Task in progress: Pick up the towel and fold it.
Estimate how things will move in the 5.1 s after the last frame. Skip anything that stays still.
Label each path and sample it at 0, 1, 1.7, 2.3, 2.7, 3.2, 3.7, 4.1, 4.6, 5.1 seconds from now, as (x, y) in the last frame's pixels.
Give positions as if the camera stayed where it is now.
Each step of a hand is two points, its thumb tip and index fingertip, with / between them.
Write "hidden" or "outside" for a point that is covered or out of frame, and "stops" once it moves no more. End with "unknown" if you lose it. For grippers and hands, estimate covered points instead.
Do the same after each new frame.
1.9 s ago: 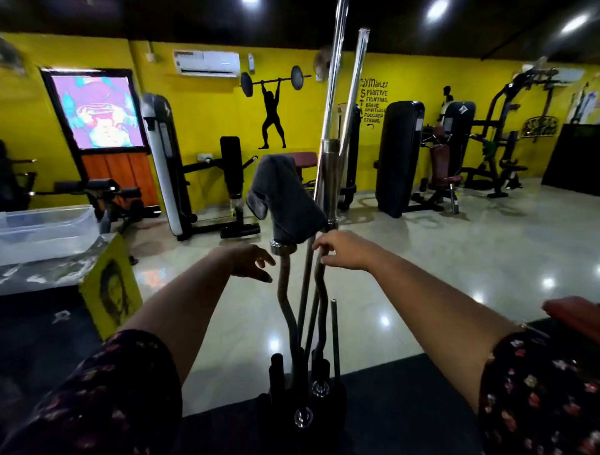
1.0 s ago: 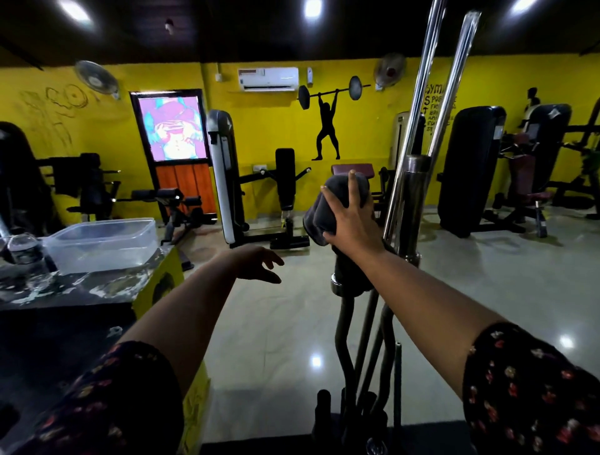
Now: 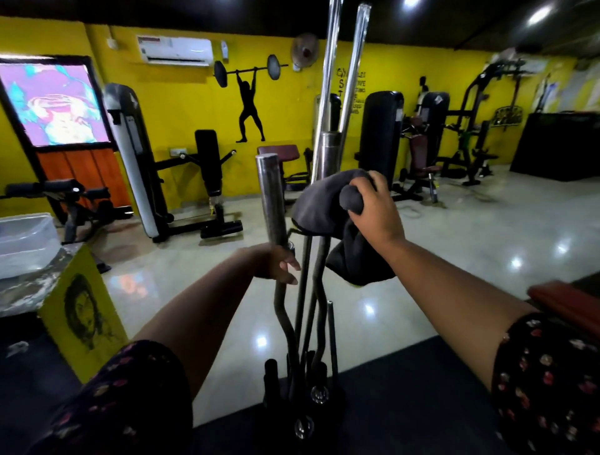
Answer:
dark gray towel with yellow underside: (344, 225) outside hidden hidden hidden hidden hidden hidden hidden hidden
left hand: (295, 282)/(298, 269) outside outside outside unknown
right hand: (353, 213)/(354, 191) outside unknown

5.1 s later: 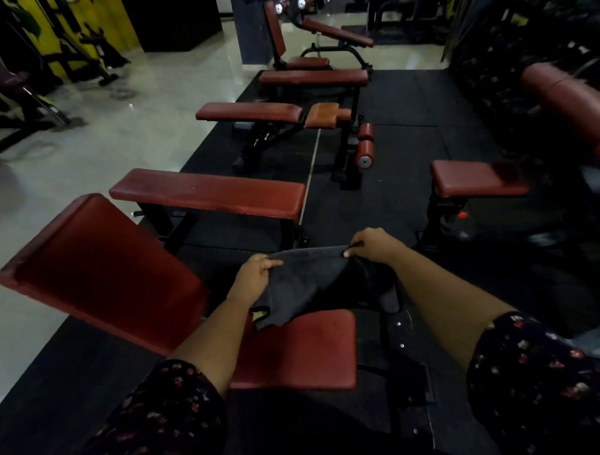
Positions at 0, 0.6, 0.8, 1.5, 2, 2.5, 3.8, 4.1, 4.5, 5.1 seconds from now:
dark gray towel with yellow underside: (319, 280) (322, 275) (322, 277) (321, 277) (341, 285) (335, 288) (331, 286) (333, 265) (330, 261) (336, 257)
left hand: (263, 271)/(281, 271) (248, 281)/(269, 281) (249, 276)/(264, 276) (244, 280)/(261, 282) (306, 284)/(307, 268) (326, 272)/(330, 252) (290, 252)/(302, 249) (291, 231)/(295, 220) (290, 221)/(291, 214) (315, 234)/(294, 224)
right hand: (343, 255)/(352, 253) (370, 247)/(372, 244) (372, 243)/(374, 240) (378, 254)/(376, 245) (366, 258)/(372, 259) (336, 266)/(333, 259) (363, 247)/(368, 245) (372, 217)/(358, 226) (353, 239)/(345, 237) (363, 227)/(361, 234)

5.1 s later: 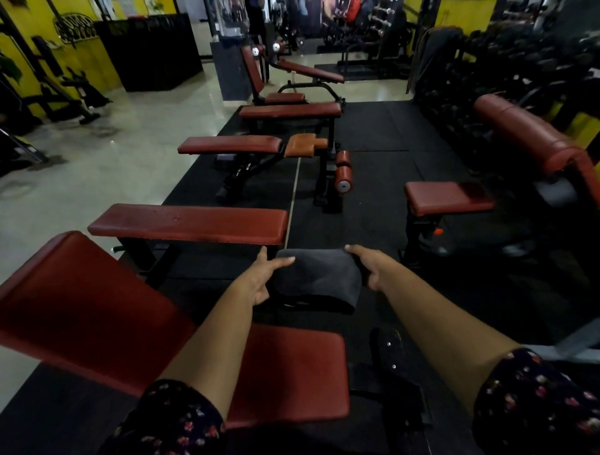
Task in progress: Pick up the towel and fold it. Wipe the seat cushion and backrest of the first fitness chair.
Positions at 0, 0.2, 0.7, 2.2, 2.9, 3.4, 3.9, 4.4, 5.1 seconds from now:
dark gray towel with yellow underside: (317, 279) (311, 281) (308, 285) (315, 262) (243, 280) (242, 322) (308, 396) (331, 372) (333, 345)
left hand: (294, 257)/(275, 249) (291, 273)/(273, 248) (287, 288)/(278, 269) (293, 272)/(283, 253) (229, 241)/(235, 246) (238, 284)/(241, 290) (264, 337)/(270, 326) (293, 336)/(300, 327) (291, 343)/(300, 332)
right hand: (340, 248)/(339, 255) (331, 270)/(340, 248) (334, 283)/(334, 264) (341, 243)/(343, 253) (236, 258)/(245, 248) (237, 304)/(248, 295) (308, 378)/(324, 383) (315, 378)/(328, 352) (320, 339)/(335, 323)

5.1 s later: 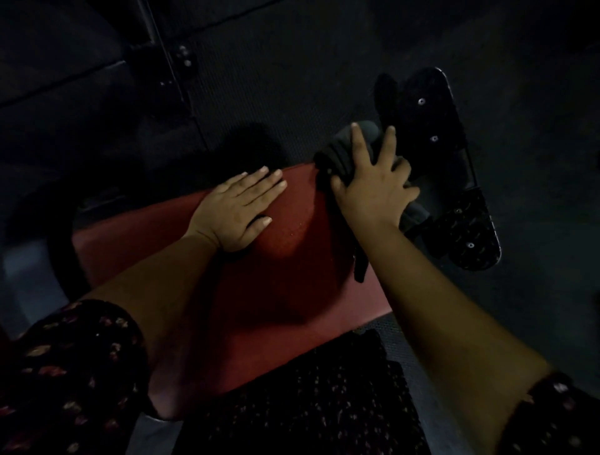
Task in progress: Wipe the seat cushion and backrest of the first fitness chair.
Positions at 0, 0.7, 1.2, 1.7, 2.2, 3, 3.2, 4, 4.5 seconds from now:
dark gray towel with yellow underside: (367, 183) (396, 312) (349, 224) (335, 226) (346, 345) (285, 239) (298, 301) (248, 200) (259, 295)
left hand: (268, 212)/(277, 177) (246, 230)/(251, 196) (206, 264)/(204, 232) (194, 270)/(196, 244) (180, 310)/(176, 284) stops
right hand: (332, 178)/(357, 126) (367, 331)/(382, 282) (327, 206)/(343, 159) (314, 240)/(315, 187) (325, 367)/(338, 326) (270, 241)/(259, 196) (289, 315)/(276, 274) (235, 198)/(215, 157) (255, 317)/(227, 283)

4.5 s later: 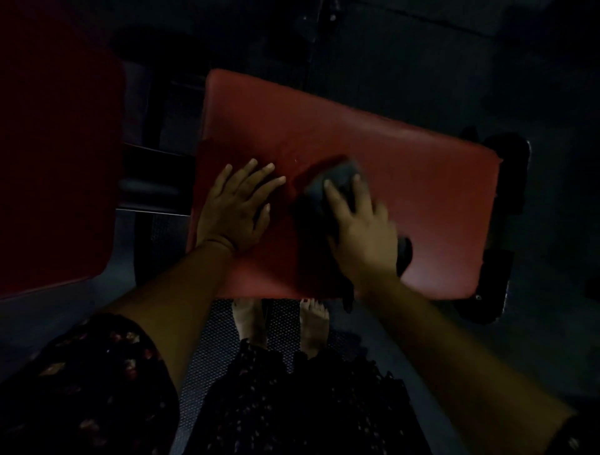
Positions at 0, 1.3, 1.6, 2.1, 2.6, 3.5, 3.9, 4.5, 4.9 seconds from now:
dark gray towel with yellow underside: (351, 220) (303, 267) (289, 285) (288, 107) (227, 293) (256, 75) (267, 82) (273, 78) (308, 88)
left hand: (266, 198)/(278, 171) (246, 271)/(197, 221) (227, 304)/(179, 240) (223, 295)/(175, 239) (193, 289)/(157, 233) (213, 168)/(182, 133) (257, 156)/(233, 121) (255, 159)/(234, 121) (253, 160)/(233, 121)
right hand: (329, 241)/(330, 195) (297, 285)/(282, 244) (285, 295)/(262, 269) (283, 100)/(277, 54) (235, 318)/(210, 304) (241, 70)/(245, 36) (257, 89)/(259, 12) (280, 96)/(249, 55) (297, 122)/(289, 62)

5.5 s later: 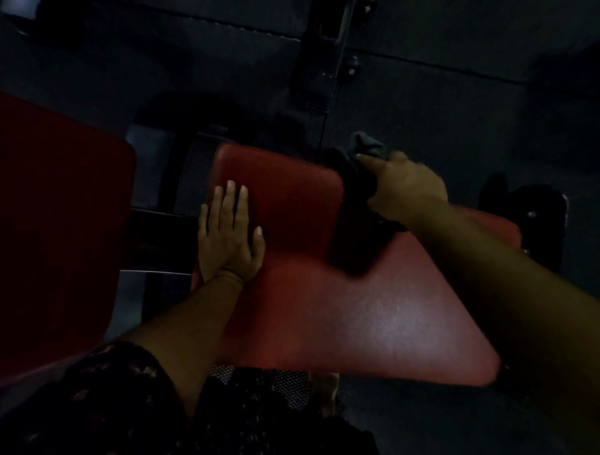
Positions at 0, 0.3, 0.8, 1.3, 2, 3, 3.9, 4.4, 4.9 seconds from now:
dark gray towel with yellow underside: (370, 174) (384, 184) (426, 197) (451, 212) (491, 229) (524, 288) (520, 328) (508, 367) (506, 391)
left hand: (255, 223)/(236, 187) (254, 222)/(236, 186) (253, 223)/(235, 186) (253, 223)/(236, 187) (326, 231)/(327, 189) (395, 248)/(401, 207) (394, 249)/(398, 208) (395, 249)/(398, 208) (393, 263)/(404, 225)
right hand: (372, 193)/(361, 148) (392, 203)/(381, 160) (427, 203)/(423, 171) (451, 215)/(455, 186) (499, 246)/(486, 200) (522, 274)/(544, 245) (502, 340)/(525, 301) (498, 378)/(521, 338) (485, 393)/(521, 367)

